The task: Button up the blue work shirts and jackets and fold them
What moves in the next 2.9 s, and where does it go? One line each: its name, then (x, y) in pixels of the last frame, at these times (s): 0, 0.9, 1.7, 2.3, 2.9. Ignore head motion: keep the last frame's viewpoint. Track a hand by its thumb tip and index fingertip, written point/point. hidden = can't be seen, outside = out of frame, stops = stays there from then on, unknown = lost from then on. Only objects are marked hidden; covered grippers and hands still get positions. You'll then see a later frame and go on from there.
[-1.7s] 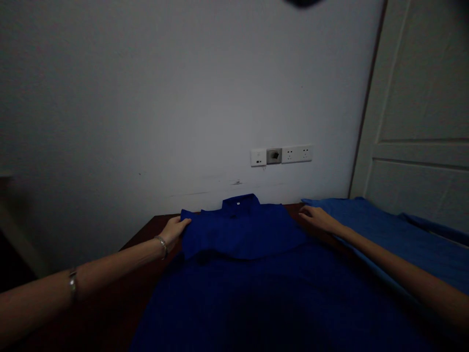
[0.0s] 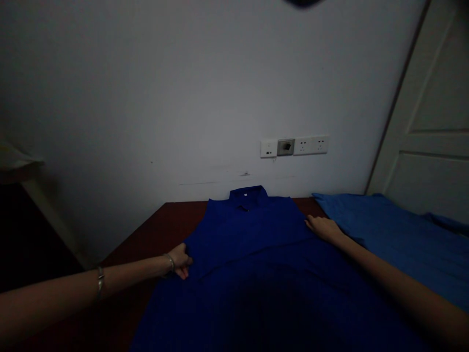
left hand: (191, 262)/(190, 252) (189, 261)/(189, 242) (230, 251)/(228, 246) (229, 262)/(227, 261) (237, 279)/(234, 277)
right hand: (306, 222)/(310, 222) (336, 241)/(331, 236) (315, 226)/(314, 226) (314, 236)/(311, 240) (323, 236)/(320, 241)

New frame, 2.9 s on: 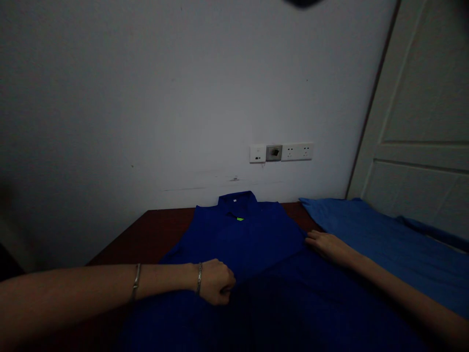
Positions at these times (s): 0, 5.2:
dark blue collared work shirt: (248, 264) (245, 239)
left hand: (225, 298)/(221, 295) (196, 209)/(194, 211)
right hand: (312, 243)/(309, 248) (286, 210)/(290, 215)

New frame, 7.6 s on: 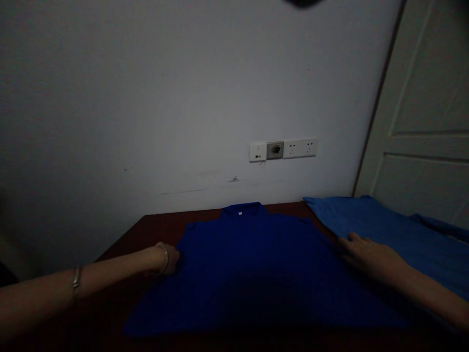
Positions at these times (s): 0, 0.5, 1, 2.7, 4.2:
right hand: (342, 254)/(335, 246) (257, 205)/(260, 204) (258, 205)/(259, 206) unknown

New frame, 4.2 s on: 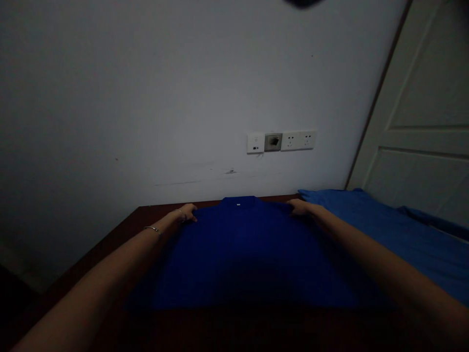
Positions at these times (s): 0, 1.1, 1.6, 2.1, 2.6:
dark blue collared work shirt: (249, 249) (271, 206) (322, 295) (346, 309) outside
left hand: (196, 221)/(196, 217) (195, 168)/(197, 167) (214, 160)/(217, 156) (230, 149)/(232, 146) (259, 155)/(261, 152)
right hand: (293, 215)/(285, 210) (364, 185)/(341, 182) unknown

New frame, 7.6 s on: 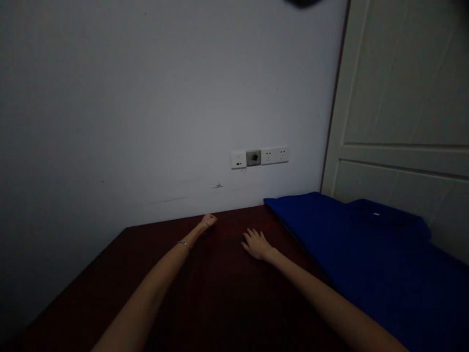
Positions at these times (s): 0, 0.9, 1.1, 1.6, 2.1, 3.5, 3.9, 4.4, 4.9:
left hand: (216, 222)/(217, 222) (208, 244)/(202, 237) (210, 241)/(209, 234) (217, 243)/(213, 238) stops
right hand: (242, 244)/(244, 236) (233, 242)/(236, 234) (233, 241)/(236, 233) (235, 242)/(236, 234) stops

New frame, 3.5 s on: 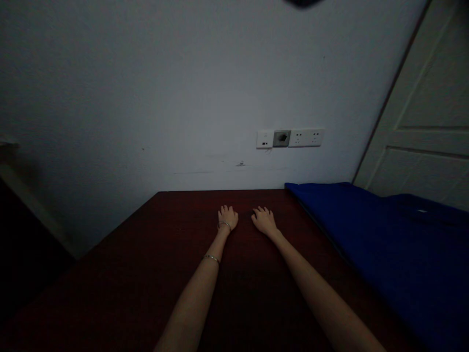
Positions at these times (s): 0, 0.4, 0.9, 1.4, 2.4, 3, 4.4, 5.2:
dark blue collared work shirt: (396, 246) (396, 246) (396, 246) (396, 246) (396, 246) (400, 239) (385, 143) (290, 175)
light blue jacket with neon stripe: hidden hidden hidden hidden hidden hidden (348, 212) (259, 189)
left hand: (235, 213)/(232, 209) (235, 213)/(232, 209) (235, 213)/(231, 209) (235, 213)/(231, 208) (301, 200)/(308, 199) (303, 200)/(306, 202) (267, 138)/(263, 139) (212, 178)/(214, 176)
right hand: (253, 215)/(254, 210) (254, 215)/(254, 210) (253, 215)/(254, 210) (255, 214)/(254, 209) (397, 301)/(364, 274) (401, 298)/(362, 273) (439, 154)/(429, 162) (304, 192)/(293, 187)

